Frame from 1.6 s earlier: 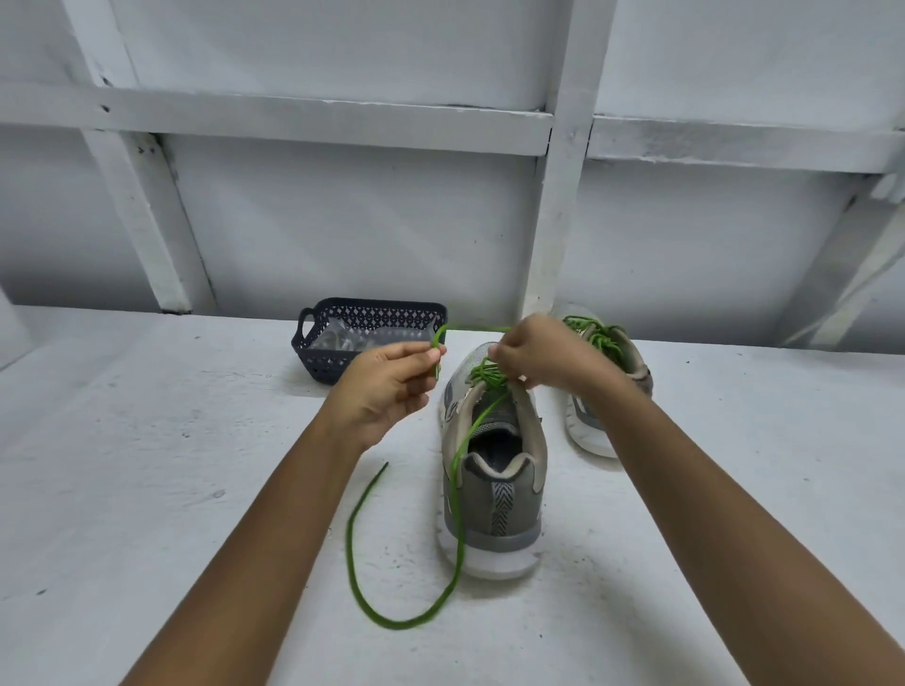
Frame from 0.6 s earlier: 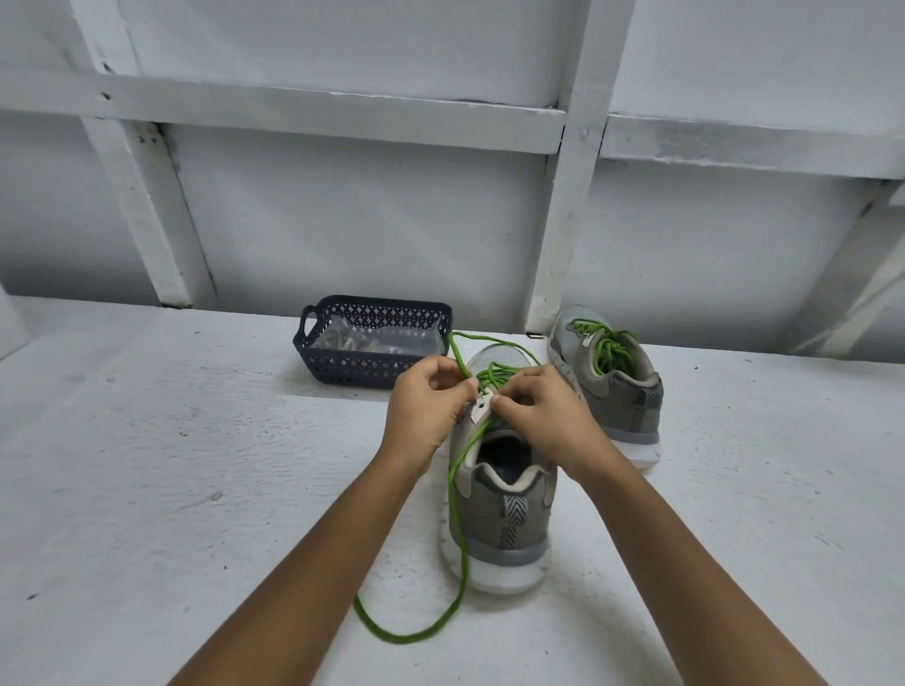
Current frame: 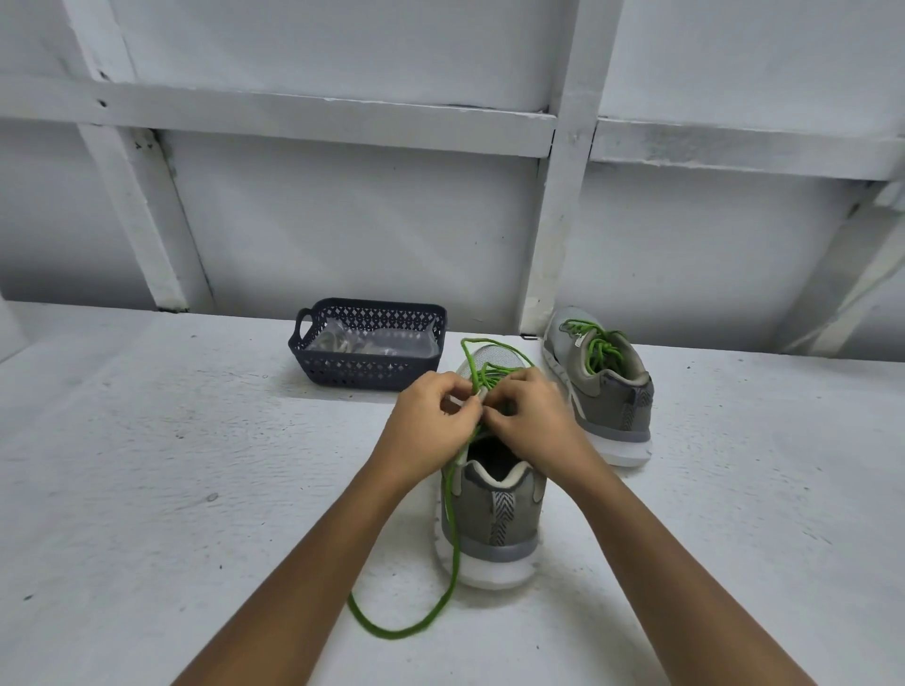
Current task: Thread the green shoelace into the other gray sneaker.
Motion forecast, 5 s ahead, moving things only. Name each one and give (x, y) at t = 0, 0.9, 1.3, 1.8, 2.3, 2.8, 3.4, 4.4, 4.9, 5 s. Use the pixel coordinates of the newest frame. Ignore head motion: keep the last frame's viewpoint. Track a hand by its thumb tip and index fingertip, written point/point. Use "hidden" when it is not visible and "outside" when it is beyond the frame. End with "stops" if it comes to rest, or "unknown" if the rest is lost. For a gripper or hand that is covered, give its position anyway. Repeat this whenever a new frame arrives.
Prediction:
green shoelace: (484, 388) (497, 400) (480, 394) (500, 404) (503, 408) (511, 391) (498, 392) (512, 385) stops
left hand: (472, 394)/(476, 389) (472, 400)/(462, 383) (472, 402)/(463, 383) (467, 399)/(459, 384) (466, 396)/(469, 380) (500, 360)/(499, 370) (498, 307)/(512, 320) (517, 401)/(516, 400) stops
right hand: (480, 405)/(476, 406) (569, 397)/(567, 424) (482, 396)/(483, 390) (570, 387)/(573, 400) (568, 415)/(576, 428) (584, 297)/(586, 308) (531, 341)/(500, 358) (537, 394)/(546, 395) (538, 413)/(544, 427) (539, 414)/(546, 428)

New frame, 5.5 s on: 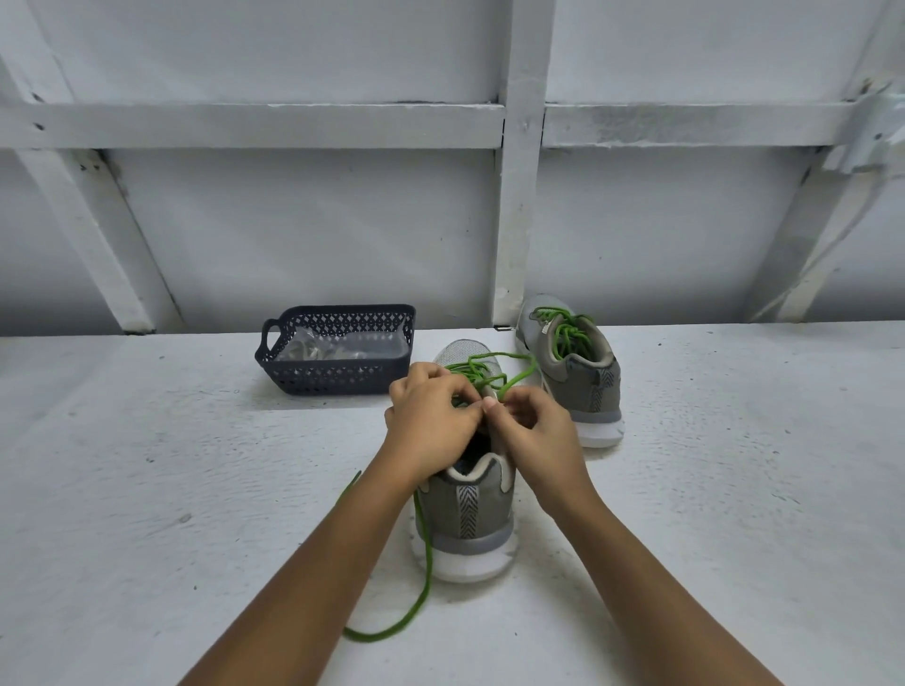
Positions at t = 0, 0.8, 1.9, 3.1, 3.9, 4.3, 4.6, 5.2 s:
green shoelace: (482, 379) (461, 400) (467, 395) (437, 388) (454, 385) (440, 380) stops
left hand: (486, 395)/(481, 401) (406, 361)/(401, 347) (462, 409)/(447, 427) (408, 256)/(431, 254) (432, 397)/(447, 394) (410, 382)/(413, 379) (419, 390)/(425, 387) (441, 399)/(441, 398)
right hand: (484, 398)/(494, 405) (488, 398)/(490, 404) (492, 399)/(494, 392) (416, 366)/(412, 401) (452, 278)/(442, 290) (448, 385)/(448, 387) (452, 407)/(447, 402) (442, 410)/(443, 406)

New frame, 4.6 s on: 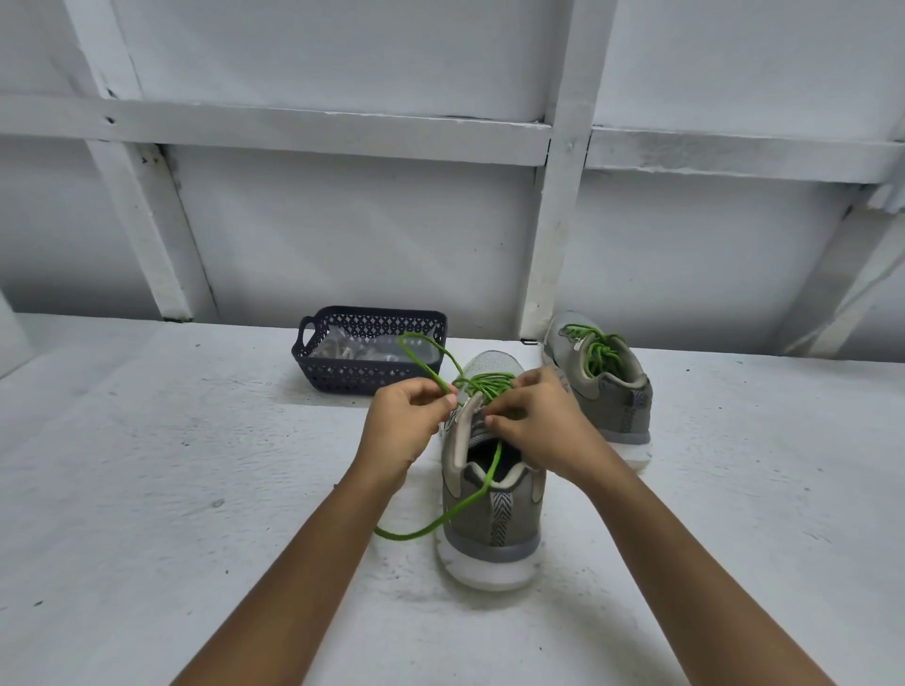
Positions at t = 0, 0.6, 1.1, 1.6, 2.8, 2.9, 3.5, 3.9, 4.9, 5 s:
green shoelace: (479, 392) (479, 390) (493, 401) (493, 408) (496, 405) stops
left hand: (453, 397)/(460, 394) (475, 408)/(473, 406) (465, 414)/(444, 397) (466, 410)/(447, 397) (459, 392)/(469, 396) (461, 393)/(469, 400) (472, 385)/(476, 391) (470, 385)/(473, 391) (469, 380)/(476, 389) (474, 378)/(476, 388)
right hand: (484, 416)/(478, 411) (473, 419)/(474, 415) (590, 366)/(595, 376) (508, 400)/(510, 406) (530, 396)/(525, 403) (526, 402)/(519, 404) (512, 380)/(514, 395) (514, 386)/(518, 404) (517, 379)/(514, 398) (519, 379)/(516, 397)

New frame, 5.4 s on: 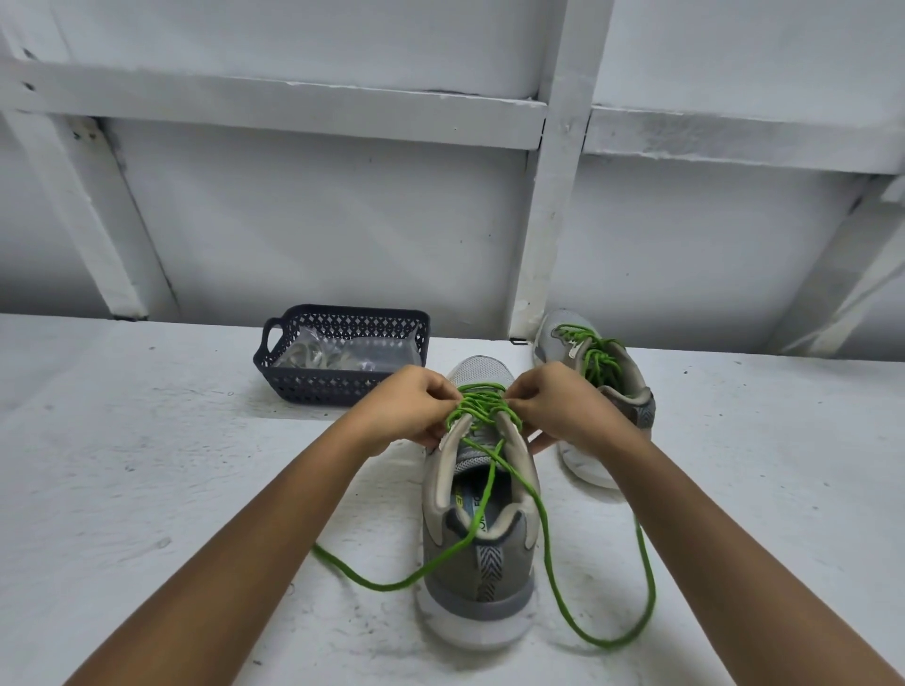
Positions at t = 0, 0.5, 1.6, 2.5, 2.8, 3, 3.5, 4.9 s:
green shoelace: (482, 416) (482, 415) (481, 416) (481, 416) (493, 422) (494, 428) (493, 433) (494, 415)
left hand: (454, 402)/(465, 407) (451, 391)/(463, 402) (451, 384)/(460, 385) (451, 378)/(456, 375) (482, 400)/(488, 414) (513, 461)/(489, 431) (485, 436)/(487, 459) (479, 426)/(479, 418)
right hand: (513, 404)/(500, 414) (501, 389)/(505, 410) (513, 387)/(508, 395) (516, 381)/(509, 389) (512, 417)/(530, 444) (506, 474)/(528, 456) (507, 463)/(505, 447) (558, 333)/(539, 338)

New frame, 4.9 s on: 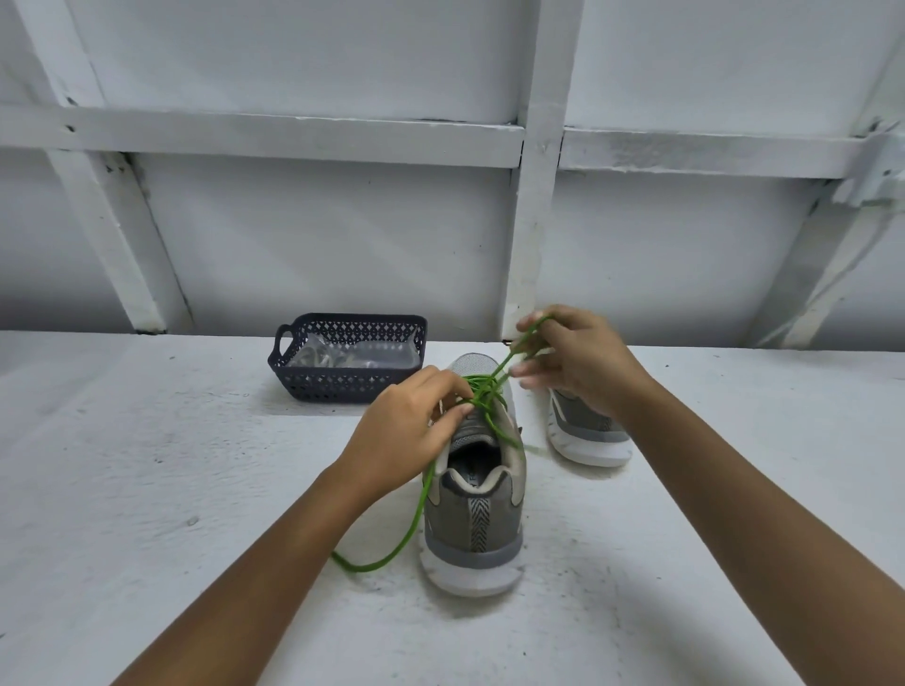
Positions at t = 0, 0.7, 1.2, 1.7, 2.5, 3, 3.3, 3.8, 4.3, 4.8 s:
left hand: (470, 405)/(470, 400) (468, 412)/(474, 406) (440, 423)/(447, 421) (439, 348)/(456, 367) (476, 400)/(464, 372) (480, 389)/(477, 386) (486, 409)/(482, 406) (471, 397)/(460, 398) (453, 389)/(447, 399) (393, 410)/(375, 421)
right hand: (538, 323)/(520, 328) (498, 404)/(491, 386) (546, 407)/(529, 409) (543, 347)/(521, 375) (487, 391)/(478, 386) (493, 369)/(485, 387) (486, 372)/(491, 395) (493, 357)/(506, 397) (503, 403)/(503, 408) (545, 425)/(549, 439)

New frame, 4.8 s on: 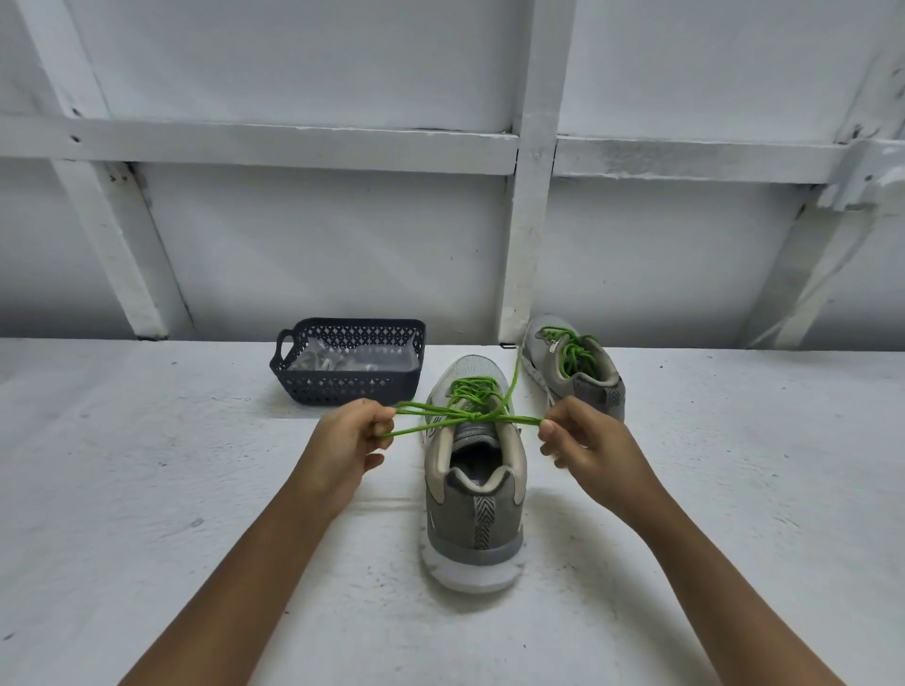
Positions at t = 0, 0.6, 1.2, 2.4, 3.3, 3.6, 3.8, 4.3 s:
gray sneaker: (474, 474) (474, 474) (474, 474) (473, 474) (488, 392) stops
green shoelace: (474, 407) (472, 407) (470, 403) (472, 407) (490, 351) stops
left hand: (394, 411)/(376, 421) (430, 403)/(429, 370) (448, 420)/(447, 425) (457, 442)/(436, 413) (467, 374)/(490, 361) (461, 366)/(475, 366) (525, 408)/(474, 365) (528, 426)/(469, 367)
right hand: (541, 424)/(546, 437) (526, 420)/(523, 430) (463, 444)/(482, 456) (484, 486)/(477, 472) (475, 406)/(498, 383) (512, 379)/(525, 368) (563, 386)/(584, 362) (555, 415)/(610, 377)

